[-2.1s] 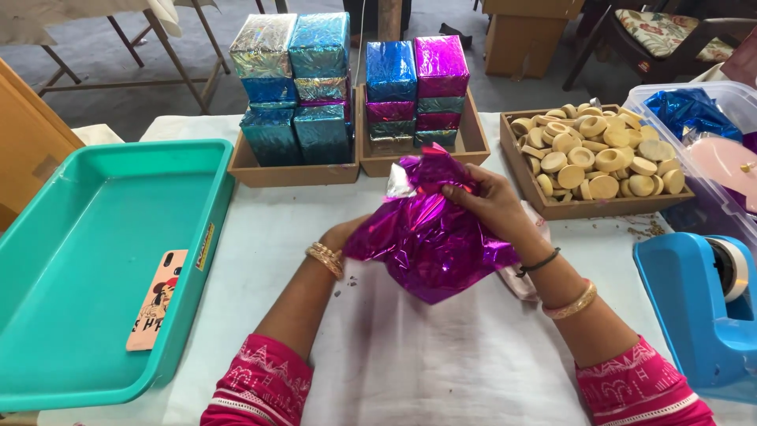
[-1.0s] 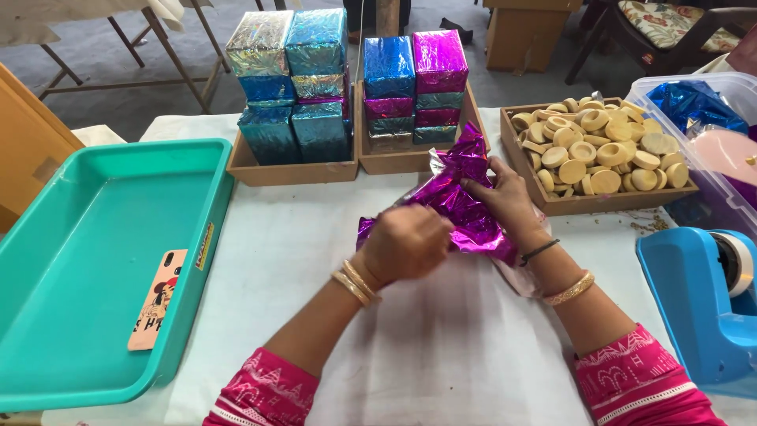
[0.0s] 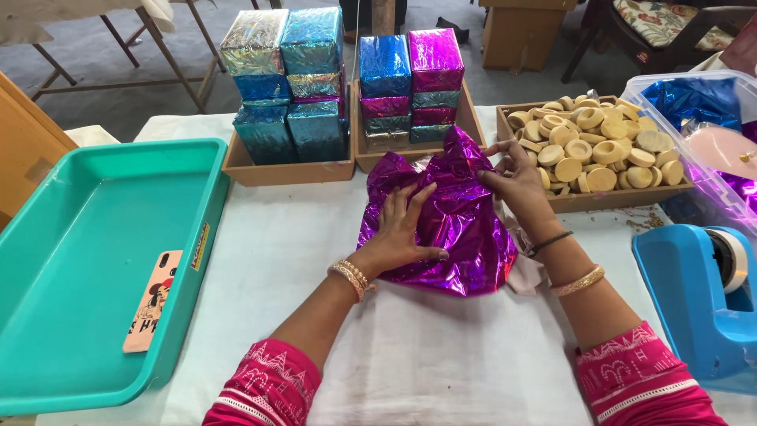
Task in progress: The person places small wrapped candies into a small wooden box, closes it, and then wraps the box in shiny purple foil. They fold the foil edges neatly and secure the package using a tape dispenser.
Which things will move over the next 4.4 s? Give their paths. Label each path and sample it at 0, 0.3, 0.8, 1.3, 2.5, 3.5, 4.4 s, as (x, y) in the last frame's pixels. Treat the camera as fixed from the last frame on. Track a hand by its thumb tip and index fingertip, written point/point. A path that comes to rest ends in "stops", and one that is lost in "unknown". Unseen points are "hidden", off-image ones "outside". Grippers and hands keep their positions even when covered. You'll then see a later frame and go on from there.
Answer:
purple and silver foil sheet: (442, 219) (436, 213) (438, 227) (440, 227) (436, 232) (432, 241) (439, 226)
small wooden box: hidden hidden hidden hidden (514, 131) (423, 195) (424, 227)
left hand: (447, 261)/(434, 188) (441, 233)/(431, 188) (438, 269)/(438, 191) (437, 269)/(436, 190) (436, 267)/(426, 194) (392, 215)/(400, 179) (377, 193)/(379, 185)
right hand: (479, 174)/(488, 154) (474, 172)/(487, 150) (488, 167)/(495, 155) (485, 175)/(481, 177) (561, 115)/(533, 114) (432, 208)/(442, 182) (441, 263)/(421, 209)

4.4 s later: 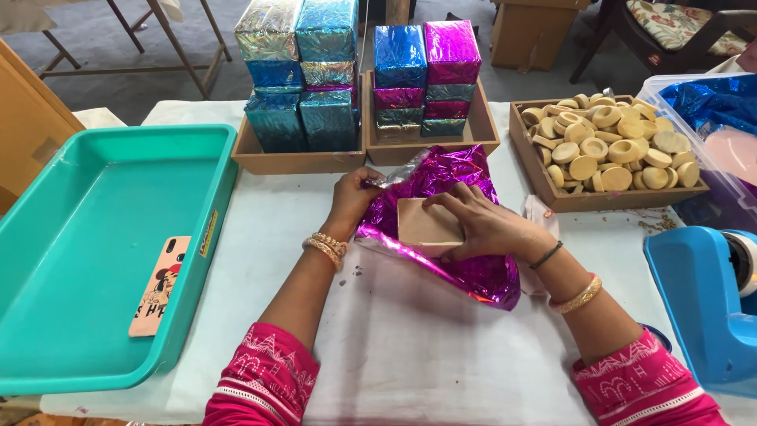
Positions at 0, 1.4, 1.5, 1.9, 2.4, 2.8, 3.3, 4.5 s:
purple and silver foil sheet: (444, 225) (428, 231) (429, 233) (437, 219) (454, 211) (438, 245) (440, 231) (434, 249)
left hand: (382, 190)/(384, 181) (374, 170)/(374, 168) (372, 168)/(374, 165) (369, 161)/(365, 163) (419, 252)/(425, 209) (421, 281)/(397, 274) (414, 252)/(416, 200) (413, 239)/(391, 230)
right hand: (446, 262)/(427, 207) (471, 226)/(462, 175) (470, 209)/(464, 166) (488, 171)/(486, 160) (507, 148)/(521, 140) (454, 178)/(475, 177) (446, 203)/(467, 188) (446, 256)/(432, 194)

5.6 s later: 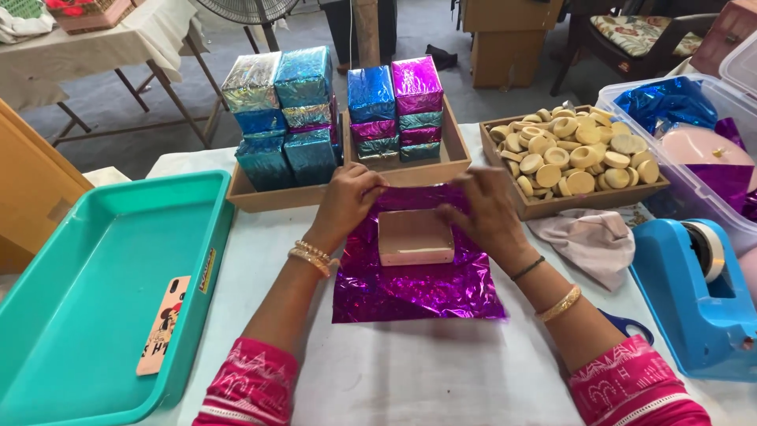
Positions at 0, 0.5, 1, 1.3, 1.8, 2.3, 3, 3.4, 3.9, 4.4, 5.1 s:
left hand: (384, 187)/(383, 184) (390, 236)/(383, 231) (392, 255)/(385, 251) (389, 258)/(390, 256) (409, 251)/(396, 236) (408, 256)/(395, 245) (363, 212)/(355, 209) (348, 219)/(353, 205) (417, 257)/(422, 216) (417, 257)/(427, 233) (416, 258)/(426, 233)
right hand: (435, 216)/(448, 194) (456, 231)/(454, 226) (458, 259)/(459, 250) (458, 259)/(462, 250) (462, 255)/(465, 246) (426, 232)/(419, 209) (423, 254)/(401, 233) (422, 253)/(400, 234) (427, 260)/(411, 237) (446, 264)/(438, 249) (454, 321)/(432, 285)

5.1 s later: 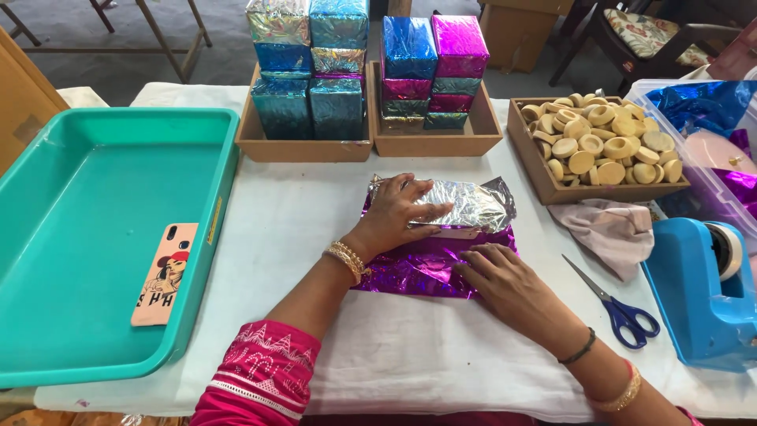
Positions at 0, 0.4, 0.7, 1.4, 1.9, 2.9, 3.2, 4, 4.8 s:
purple and silver foil sheet: (440, 234) (439, 216) (439, 213) (435, 208) (431, 205) (438, 207) stops
left hand: (436, 229)/(452, 206) (438, 231)/(452, 207) (432, 223)/(453, 208) (397, 237)/(409, 223) (388, 194)/(386, 201) (442, 219)/(451, 201) stops
right hand: (471, 297)/(454, 259) (469, 231)/(469, 218) (466, 212)/(475, 202) (461, 200)/(484, 202) (466, 202)/(482, 200) (474, 195)/(478, 191) (486, 192)/(486, 185) (490, 203)/(496, 187) (688, 243)/(695, 234)

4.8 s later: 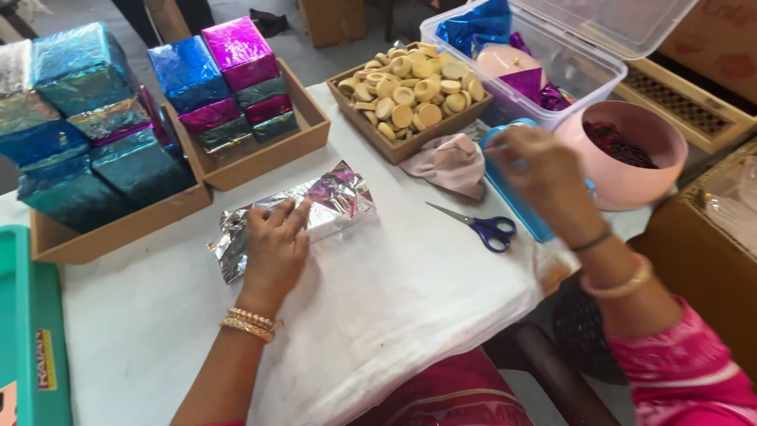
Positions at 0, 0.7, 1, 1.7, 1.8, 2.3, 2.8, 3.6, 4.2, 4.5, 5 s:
strip of clear tape: hidden hidden (557, 153) (578, 210) (578, 214) hidden hidden hidden hidden hidden hidden
left hand: (302, 231)/(308, 201) (302, 232)/(307, 204) (302, 234)/(308, 203) (299, 233)/(306, 204) (301, 233)/(306, 213) (315, 227)/(316, 199) (315, 229)/(317, 211) (316, 230)/(318, 207) (318, 227)/(305, 199) (296, 216)/(283, 187) (295, 215)/(275, 212)
right hand: (493, 154)/(495, 144) (567, 178)/(571, 177) (581, 168)/(579, 165) (586, 206)/(590, 204) (586, 209)/(586, 208) (445, 210)/(445, 202) (300, 194)/(302, 188) (318, 196)/(311, 175) (346, 112)/(354, 110) (348, 248)/(362, 250) (324, 193)/(338, 194)

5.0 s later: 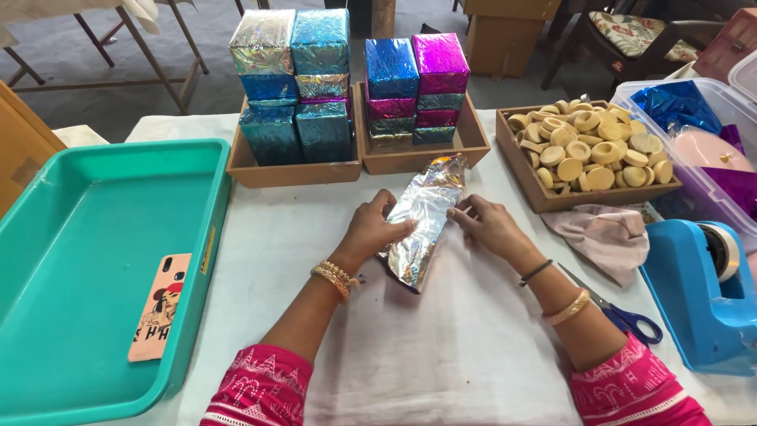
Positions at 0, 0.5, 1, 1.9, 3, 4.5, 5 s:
purple and silver foil sheet: (423, 221) (428, 214) (433, 205) (438, 206) (434, 204) stops
left hand: (416, 224)/(397, 213) (421, 230)/(401, 181) (424, 228)/(405, 175) (441, 186)/(433, 144) (435, 184)/(431, 149) (433, 183)/(429, 149) (430, 168)/(426, 154)
right hand: (448, 214)/(458, 219) (454, 208)/(454, 178) (454, 213)/(458, 180) (461, 190)/(462, 187) (474, 155)/(474, 147) (447, 197)/(447, 189) (436, 199)/(430, 189)

